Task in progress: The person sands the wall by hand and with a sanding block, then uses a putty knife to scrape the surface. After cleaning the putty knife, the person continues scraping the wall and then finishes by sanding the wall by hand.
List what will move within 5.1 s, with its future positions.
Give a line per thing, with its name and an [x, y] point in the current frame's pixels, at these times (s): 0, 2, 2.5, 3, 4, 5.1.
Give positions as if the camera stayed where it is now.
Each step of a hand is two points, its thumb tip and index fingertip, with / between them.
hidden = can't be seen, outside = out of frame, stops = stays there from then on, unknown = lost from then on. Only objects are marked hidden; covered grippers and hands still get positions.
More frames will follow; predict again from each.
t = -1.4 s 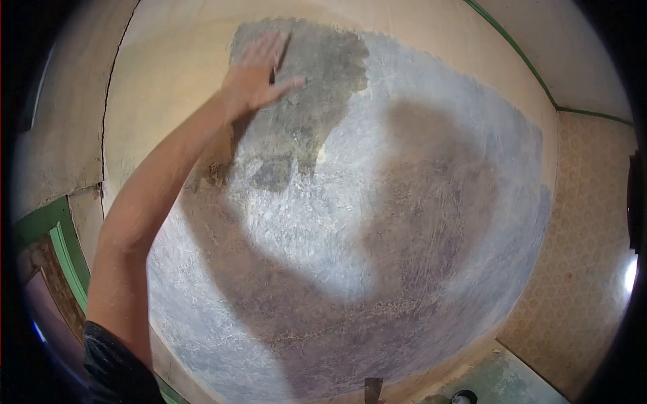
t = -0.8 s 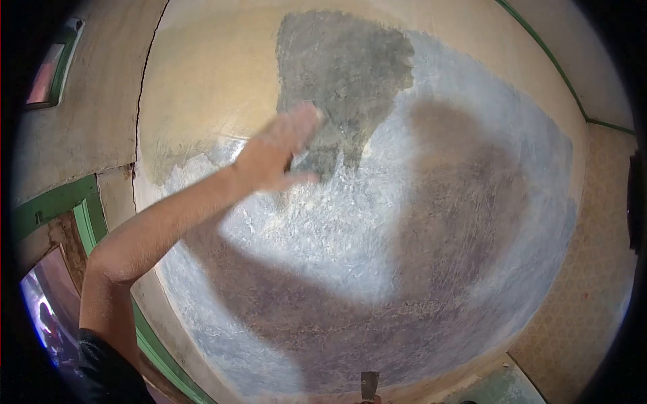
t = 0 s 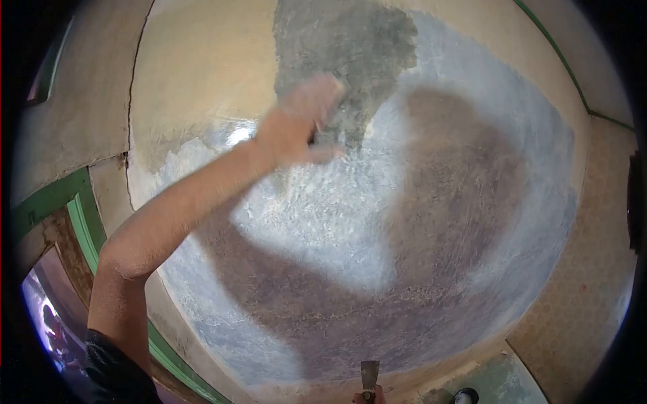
small beige sanding block: [330, 89] hidden hidden [309, 3] outside [425, 75]
putty knife with black and red handle: [369, 389] hidden hidden [379, 372] [384, 375] [389, 391]

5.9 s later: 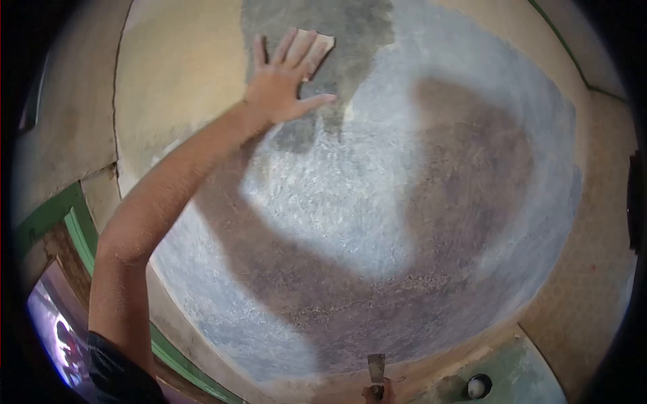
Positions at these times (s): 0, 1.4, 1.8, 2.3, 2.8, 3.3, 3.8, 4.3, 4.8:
small beige sanding block: [312, 49] [253, 57] [300, 70] [320, 119] [317, 97] [317, 110] [320, 96] [355, 71] outside
putty knife with black and red handle: [377, 382] [392, 383] [382, 378] [402, 387] [399, 384] [389, 382] [391, 388] [376, 380] [408, 382]
left hand: [328, 87]/[320, 35] [290, 107]/[275, 57] [329, 124]/[310, 68] [338, 167]/[327, 108] [340, 151]/[326, 90] [338, 157]/[325, 97] [348, 152]/[330, 91] [379, 122]/[369, 58] [380, 38]/outside
right hand: [369, 388]/[374, 383] [381, 390]/[387, 383] [372, 384]/[379, 377] [392, 392]/[398, 385] [388, 390]/[395, 381] [378, 389]/[384, 381] [383, 393]/[387, 387] [368, 388]/[375, 380] [395, 390]/[403, 384]

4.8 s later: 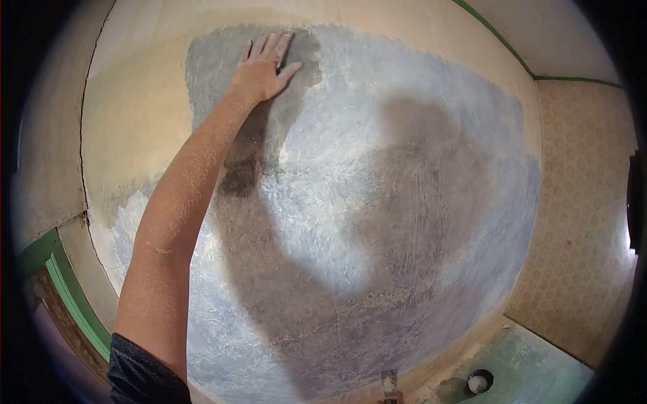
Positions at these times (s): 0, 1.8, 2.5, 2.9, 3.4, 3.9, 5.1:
small beige sanding block: [280, 43] hidden [245, 29] [241, 29] [220, 48] [280, 61] [277, 163]
putty knife with black and red handle: [390, 392] hidden [380, 379] [367, 381] [350, 385] [358, 387] [386, 387]

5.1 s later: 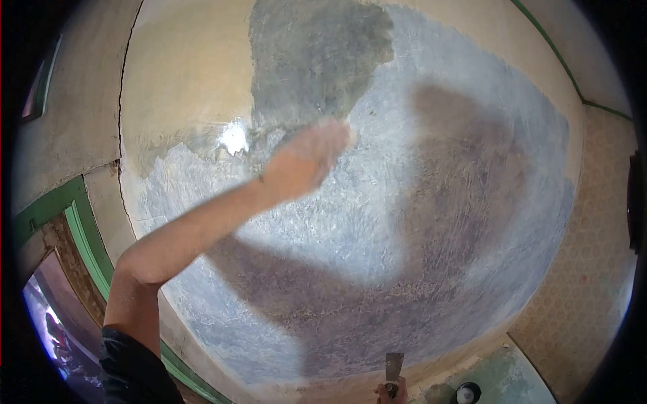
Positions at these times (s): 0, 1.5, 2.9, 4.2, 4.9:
small beige sanding block: [341, 134] hidden [207, 382] [232, 383] [218, 325]
putty knife with black and red handle: [392, 380] [384, 387] [277, 304] [259, 175] [250, 177]
left hand: [328, 141]/[342, 116] [278, 398]/[278, 395] [205, 382]/[209, 385] [233, 382]/[232, 389] [229, 341]/[221, 335]
right hand: [380, 386]/[386, 380] [378, 392]/[382, 387] [270, 320]/[283, 294] [240, 161]/[249, 139] [238, 160]/[243, 154]

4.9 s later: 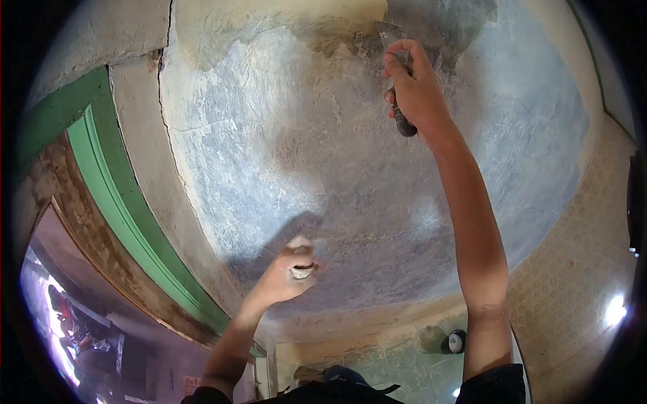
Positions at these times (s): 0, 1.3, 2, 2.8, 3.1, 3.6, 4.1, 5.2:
small beige sanding block: [300, 259] [367, 128] hidden hidden hidden hidden hidden hidden
putty knife with black and red handle: [396, 81] [394, 61] [392, 98] [397, 64] [405, 57] [413, 38] [409, 22] [403, 20]
left hand: [314, 276]/[306, 270] [397, 119]/[393, 83] [421, 111]/[420, 113] [443, 75]/[431, 88] [449, 65]/[436, 76] [453, 59]/[440, 71] [453, 53]/[439, 54] [443, 27]/[426, 31]
right hand: [389, 59]/[388, 55] [412, 64]/[405, 36] [356, 71]/[368, 70] [370, 55]/[382, 51] [375, 32]/[384, 35] [381, 41]/[393, 42] [380, 17]/[385, 17] outside/[385, 8]

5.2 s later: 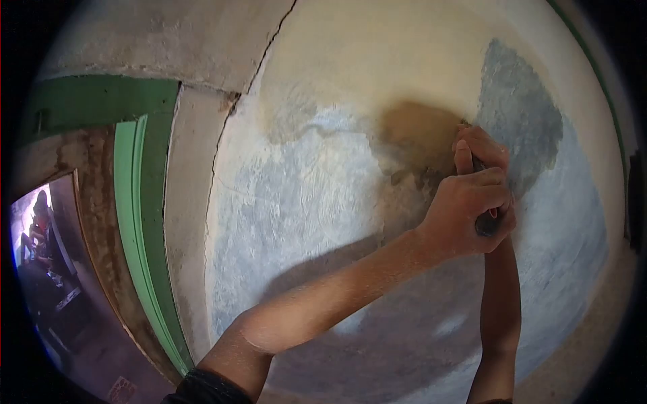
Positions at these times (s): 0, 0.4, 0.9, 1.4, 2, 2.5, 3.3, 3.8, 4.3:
putty knife with black and red handle: [479, 174] [490, 131] [482, 147] [472, 165] [478, 142] [464, 179] [446, 196] [465, 136] [438, 188]
left hand: [513, 195]/[498, 199] [516, 167]/[501, 171] [508, 183]/[495, 184] [510, 176]/[498, 182] [506, 171]/[488, 183] [493, 213]/[475, 218] [478, 215]/[467, 219] [486, 173]/[478, 178] [472, 219]/[456, 222]
right hand: [464, 140]/[465, 150] [460, 135]/[464, 144] [450, 129]/[456, 131] [450, 130]/[457, 139] [451, 139]/[454, 143] unknown

